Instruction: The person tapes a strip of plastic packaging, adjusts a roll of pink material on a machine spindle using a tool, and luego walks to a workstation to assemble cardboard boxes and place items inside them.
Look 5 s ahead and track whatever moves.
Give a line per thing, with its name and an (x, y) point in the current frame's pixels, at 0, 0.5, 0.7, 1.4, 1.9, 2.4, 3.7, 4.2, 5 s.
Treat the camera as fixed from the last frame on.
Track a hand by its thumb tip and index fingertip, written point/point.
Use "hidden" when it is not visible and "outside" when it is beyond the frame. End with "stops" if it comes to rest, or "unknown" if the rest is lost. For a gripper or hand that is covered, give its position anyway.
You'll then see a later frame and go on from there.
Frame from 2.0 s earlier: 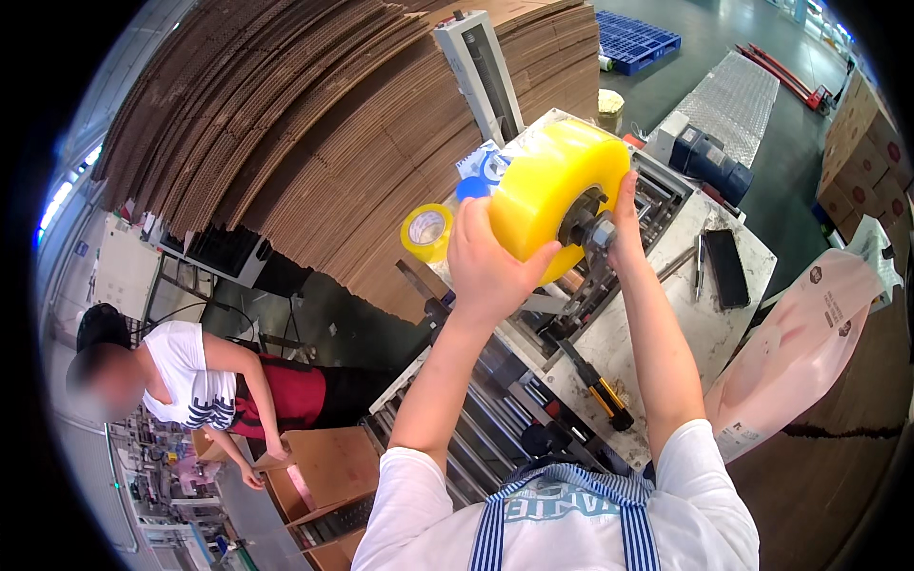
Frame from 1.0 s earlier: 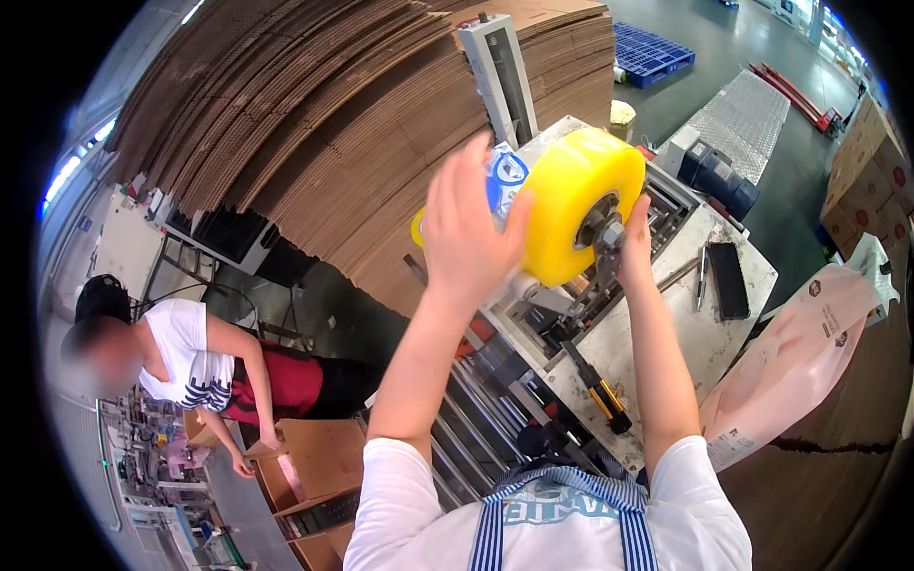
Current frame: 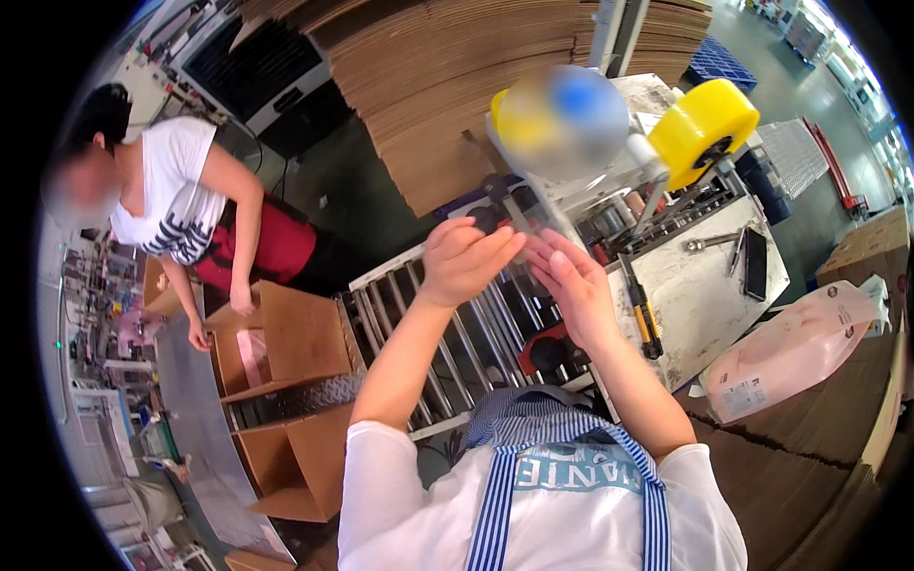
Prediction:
left hand: (500, 252)/(520, 239) (521, 251)/(534, 237) (519, 251)/(533, 235) (489, 263)/(481, 258) (480, 268)/(481, 272) (518, 218)/(516, 221) (641, 143)/(645, 139) (609, 161)/(600, 144) (639, 157)/(624, 145)
right hand: (558, 253)/(547, 233) (554, 235)/(546, 223) (556, 229)/(545, 220) (593, 225)/(593, 220) (617, 209)/(619, 200) (608, 218)/(606, 207) (585, 249)/(595, 214) (587, 228)/(598, 185) (591, 259)/(586, 220)

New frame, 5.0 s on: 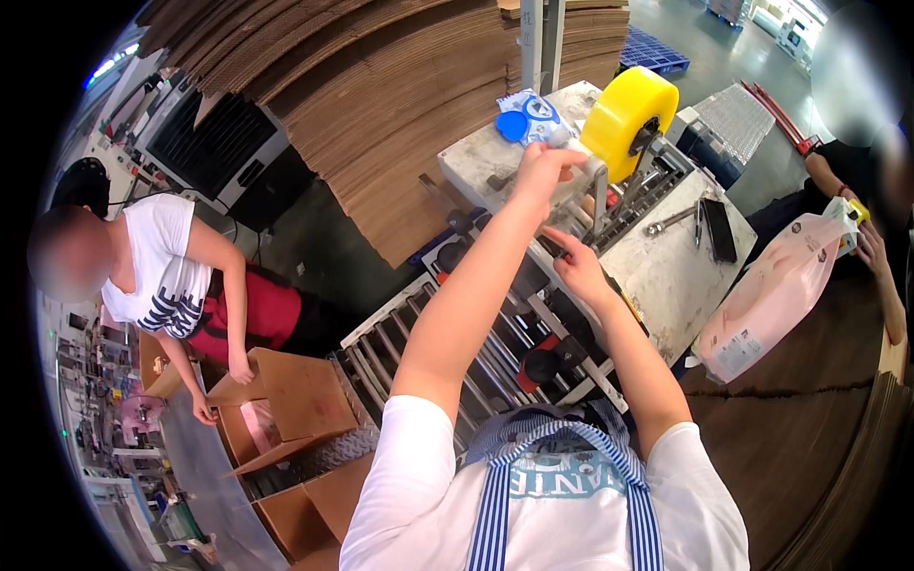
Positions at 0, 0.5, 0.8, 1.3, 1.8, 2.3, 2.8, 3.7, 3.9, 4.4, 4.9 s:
yellow and black utility knife: (632, 307) (632, 307) (632, 307) (632, 307) (616, 302) (657, 280) (659, 303) stops
left hand: (581, 156)/(566, 150) (580, 151)/(574, 154) (577, 149)/(573, 155) (582, 149)/(578, 155) (500, 197)/(506, 188) (521, 393)/(523, 386) (526, 457)/(526, 448) (559, 407)/(566, 379) stops
right hand: (561, 262)/(549, 228) (562, 261)/(549, 223) (561, 261)/(546, 227) (560, 258)/(556, 207) (596, 299)/(603, 267) (655, 308)/(674, 297) (624, 444)/(628, 434) (504, 507)/(517, 508) (500, 512)/(515, 508) (505, 511)/(517, 508) (520, 514)/(526, 510)

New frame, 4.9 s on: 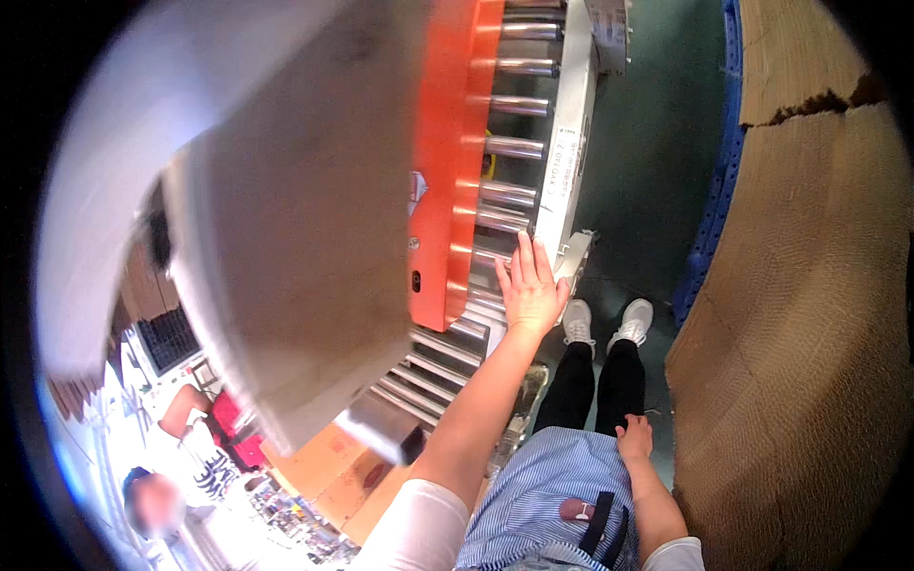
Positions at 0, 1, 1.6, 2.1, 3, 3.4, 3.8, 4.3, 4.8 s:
yellow and black utility knife: (102, 179) (102, 179) (102, 179) (228, 63) (71, 180) (235, 18) (155, 133) stops
left hand: (560, 281)/(532, 239) (528, 475)/(528, 460) (516, 466)/(514, 450) (499, 467)/(501, 454) (507, 455)/(507, 442) (516, 450)/(516, 440) (514, 463)/(513, 453) (520, 474)/(521, 464) (511, 464)/(512, 454)
right hand: (619, 428)/(628, 415) (623, 444)/(625, 436) (404, 397)/(414, 370) (295, 58)/outside (104, 110)/(178, 127) outside (145, 179)/(143, 162) (159, 158)/(167, 144) (165, 182)/(161, 168)

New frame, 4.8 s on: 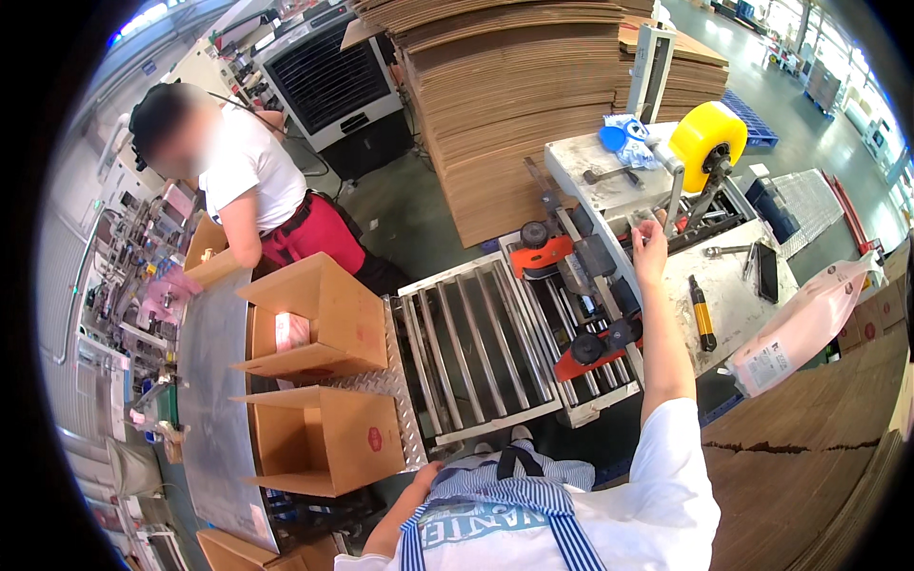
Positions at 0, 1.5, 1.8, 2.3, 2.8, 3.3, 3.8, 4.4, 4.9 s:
pink tissue pack: hidden hidden hidden hidden (174, 420) (174, 420) (174, 420) (222, 420) (218, 448)
left hand: (449, 472)/(444, 468) (454, 497)/(451, 492) (457, 487)/(455, 481) (386, 535)/(385, 530) (361, 537)/(363, 526) (329, 528)/(338, 524) (208, 407)/(205, 420) (255, 406)/(259, 406) (265, 478)/(251, 469)
right hand: (638, 230)/(643, 225) (599, 323)/(602, 311) (471, 430)/(462, 422) (357, 420)/(368, 405) (314, 383)/(302, 360) (286, 452)/(279, 444) (259, 444)/(253, 437) (225, 415)/(208, 394) (278, 433)/(270, 392)

